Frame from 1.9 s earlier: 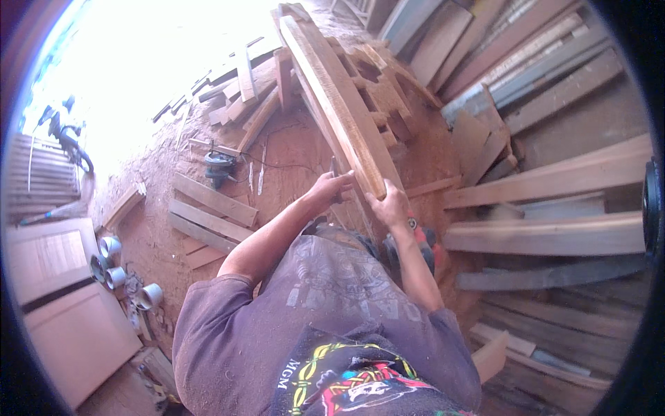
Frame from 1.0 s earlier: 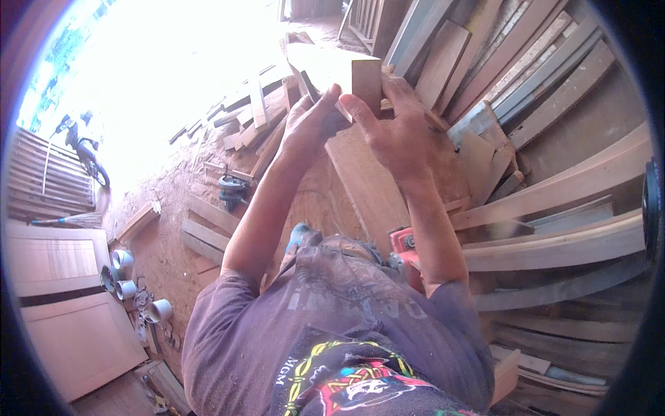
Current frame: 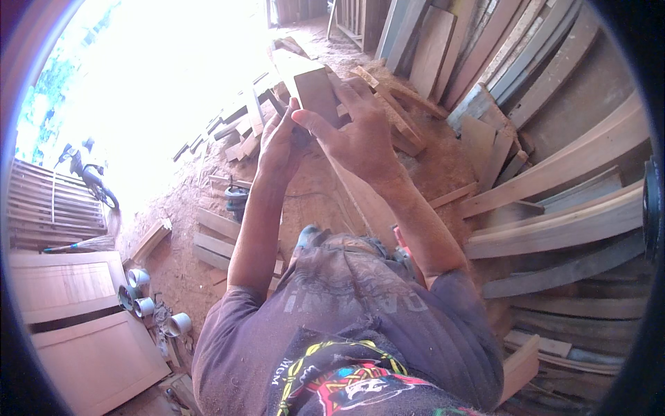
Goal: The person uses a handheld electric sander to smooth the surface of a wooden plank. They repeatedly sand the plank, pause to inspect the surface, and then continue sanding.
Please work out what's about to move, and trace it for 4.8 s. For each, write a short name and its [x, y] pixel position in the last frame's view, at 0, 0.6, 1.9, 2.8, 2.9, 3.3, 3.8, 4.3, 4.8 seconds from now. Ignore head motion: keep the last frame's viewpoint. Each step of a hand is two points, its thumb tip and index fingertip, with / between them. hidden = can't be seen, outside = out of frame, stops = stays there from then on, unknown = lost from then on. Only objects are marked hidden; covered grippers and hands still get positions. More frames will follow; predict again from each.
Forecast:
long pale wooden plank: [301, 81] [302, 80] [303, 84] [305, 99] [309, 100] [311, 107] [328, 138] [333, 141] [351, 159]
metal try square with red handle: [277, 104] [286, 98] [284, 104] [324, 75] [330, 76] [342, 94] [311, 156] [362, 174] [376, 189]
red handheld electric sander/planer: [401, 248] [401, 248] [401, 248] [401, 248] [401, 248] [401, 248] [401, 248] [401, 248] [420, 229]
left hand: [288, 105]/[304, 100] [306, 94]/[316, 93] [301, 101]/[316, 99] [301, 117]/[298, 104] [303, 120]/[301, 109] [314, 138]/[312, 128] [298, 196]/[294, 190] [340, 200]/[337, 192] [355, 213]/[352, 208]
right hand: [298, 117]/[322, 73] [315, 105]/[333, 82] [310, 112]/[330, 83] [313, 137]/[329, 101] [312, 142]/[329, 106] [326, 161]/[343, 125] [373, 215]/[381, 197] [373, 220]/[383, 201] [416, 253]/[430, 246]

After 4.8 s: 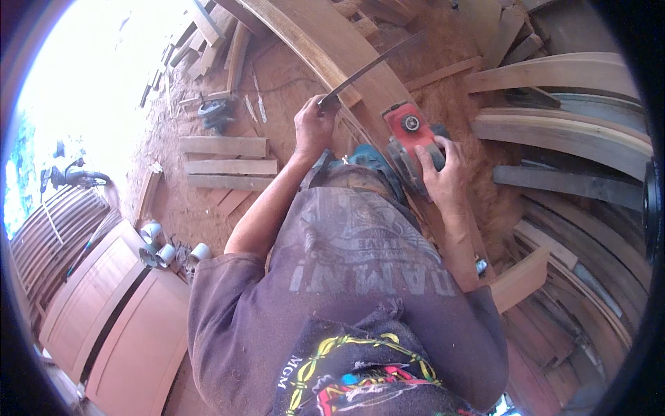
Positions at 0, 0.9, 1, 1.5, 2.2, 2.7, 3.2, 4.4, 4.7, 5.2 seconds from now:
long pale wooden plank: [306, 47] [306, 47] [306, 47] [306, 47] [306, 47] [306, 47] [247, 9] [311, 66] stops
metal try square with red handle: [359, 73] [335, 70] [299, 71] [223, 93] [228, 93] [199, 69] outside [245, 29] [210, 84] [225, 103]
red handheld electric sander/planer: [418, 149] [386, 135] [372, 127] [279, 35] [349, 91] [264, 9] [352, 89] [345, 81] [326, 53] outside
left hand: [337, 105]/[333, 99] [316, 108]/[313, 104] [293, 116]/[290, 112] [245, 135]/[241, 133] [246, 138]/[241, 138] [213, 107]/[206, 104] [250, 12]/[247, 8] [249, 65]/[244, 60] [227, 120]/[220, 119] [243, 136]/[237, 136]
right hand: [418, 149]/[435, 139] [404, 136]/[405, 160] [399, 125]/[404, 151] [301, 13]/[313, 42] [382, 98]/[389, 127] outside/[288, 13] [385, 101]/[382, 127] [371, 82]/[377, 112] [338, 32]/[336, 54] outside

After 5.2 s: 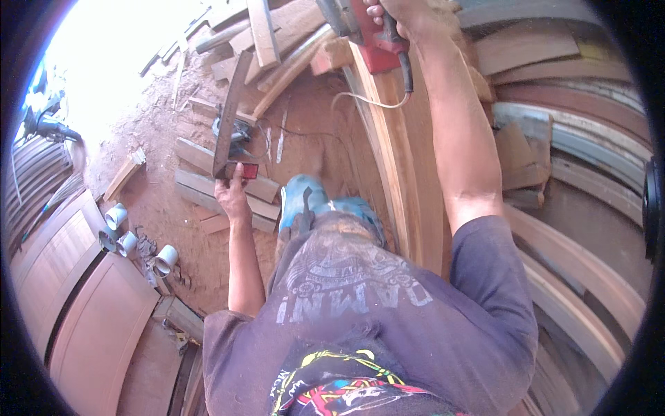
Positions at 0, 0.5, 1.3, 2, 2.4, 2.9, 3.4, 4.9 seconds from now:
long pale wooden plank: [387, 130] [387, 130] [387, 130] [384, 194] [378, 222] [382, 269] [381, 169] [370, 142]
metal try square with red handle: [229, 116] [239, 96] [247, 119] [326, 114] [394, 92] [374, 36] [368, 20] [394, 163]
red handheld electric sander/planer: [372, 23] [401, 176] [428, 279] [438, 282] stops
left hand: [239, 165]/[232, 161] [246, 142]/[238, 134] [256, 164]/[247, 156] [306, 168]/[300, 154] [344, 124]/[339, 102] [324, 80]/[318, 66] [311, 40]/[306, 32] [353, 193]/[351, 182]
right hand: outside [417, 177]/[410, 195] [436, 291]/[426, 295] [389, 239]/[411, 215] [381, 261]/[407, 238] [384, 295]/[409, 278] [394, 297]/[418, 274] [381, 231]/[400, 218]

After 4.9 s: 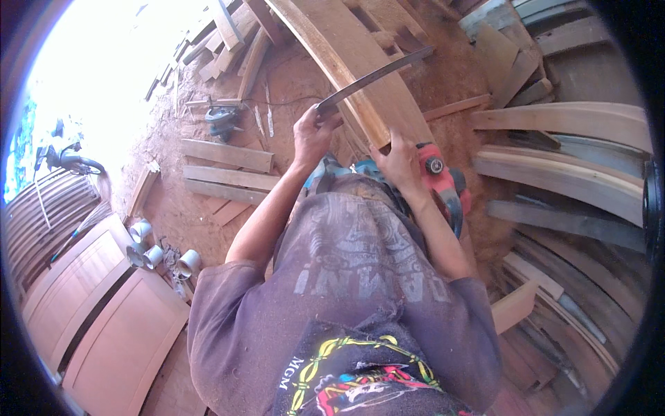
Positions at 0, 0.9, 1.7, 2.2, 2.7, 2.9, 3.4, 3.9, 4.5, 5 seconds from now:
long pale wooden plank: [332, 64] [325, 56] [315, 40] [275, 6] [275, 6] [286, 14] [280, 25] [287, 34] [276, 9] [286, 19]
metal try square with red handle: [364, 81] [370, 70] [315, 5] [219, 30] [275, 44] [281, 39] [289, 42] [289, 41] [282, 41] [295, 49]
red handheld electric sander/planer: [444, 187] [430, 180] [396, 147] [342, 54] [314, 25] [385, 104] [307, 13] outside [363, 80] outside
left hand: [335, 114]/[332, 106] [340, 99]/[336, 93] [295, 32]/[292, 25] [235, 47]/[232, 47] [284, 40]/[291, 45] [297, 31]/[298, 40] [306, 41]/[304, 44] [305, 40]/[303, 45] [298, 34]/[299, 42] [305, 42]/[307, 46]
right hand: [372, 146]/[387, 131] [431, 176]/[449, 165] [413, 142]/[406, 166] [334, 30]/[342, 57] outside/[315, 18] [388, 79]/[385, 107] outside/[301, 9] outside [359, 56]/[363, 85] outside

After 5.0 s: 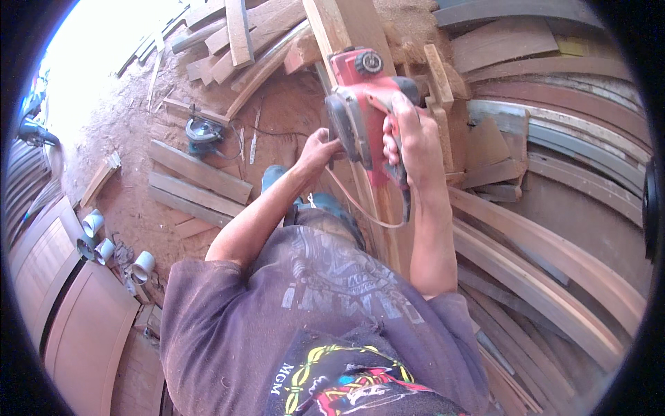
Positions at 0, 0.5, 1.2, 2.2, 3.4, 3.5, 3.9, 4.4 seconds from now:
long pale wooden plank: [369, 172] [348, 96] [363, 151] [357, 122] [348, 106] [351, 112] [377, 170] [390, 199]
metal try square with red handle: [331, 137] [334, 138] [321, 118] [321, 125] [332, 119] [331, 119] [330, 112] [335, 150]
red handheld electric sander/planer: [372, 112] outside [401, 257] [397, 208] outside [335, 5] [450, 249] [414, 297]
left hand: [346, 139]/[343, 137] [351, 141]/[340, 143] [338, 118]/[338, 123] [339, 128]/[340, 133] [370, 152]/[340, 133] [370, 153]/[341, 135] [363, 127]/[350, 125] [370, 165]/[351, 151]
right hand: [397, 98]/[387, 131] outside [418, 265]/[408, 277] [410, 206]/[400, 228] outside outside [477, 254]/[450, 252] [418, 289]/[406, 291]

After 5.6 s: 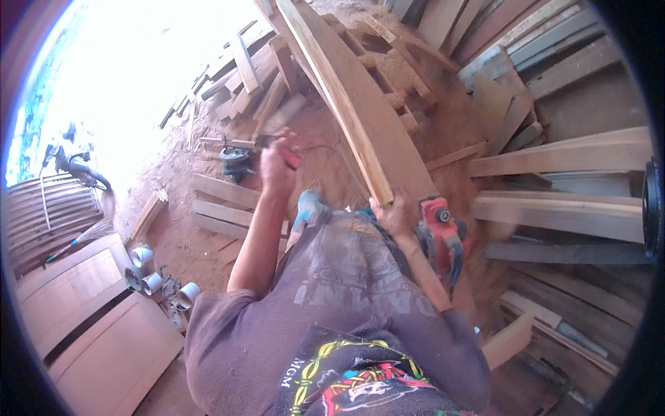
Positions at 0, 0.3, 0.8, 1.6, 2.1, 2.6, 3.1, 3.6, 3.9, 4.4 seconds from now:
long pale wooden plank: [341, 104] [336, 92] [335, 75] [342, 103] [357, 127] [356, 130] [352, 121] [368, 107] [394, 62] [399, 108]
metal try square with red handle: [275, 146] [310, 79] [375, 79] [341, 43] [344, 44] [327, 29] [316, 20] [289, 24] [244, 135] [271, 241]
left hand: [284, 140]/[285, 129] [304, 139]/[304, 121] [342, 129]/[334, 112] [311, 90]/[305, 77] [313, 81]/[309, 71] [301, 57]/[299, 52] [293, 41]/[291, 38] [290, 45]/[287, 42] [254, 156]/[250, 159] [281, 249]/[282, 251]
right hand: [372, 200]/[385, 188] [360, 173]/[378, 153] [350, 159]/[374, 125] [376, 202]/[396, 181] [397, 234]/[414, 210] [414, 279]/[434, 247] [413, 292]/[436, 266] [445, 274]/[470, 244] [498, 163]/[524, 124] [430, 155]/[454, 112]

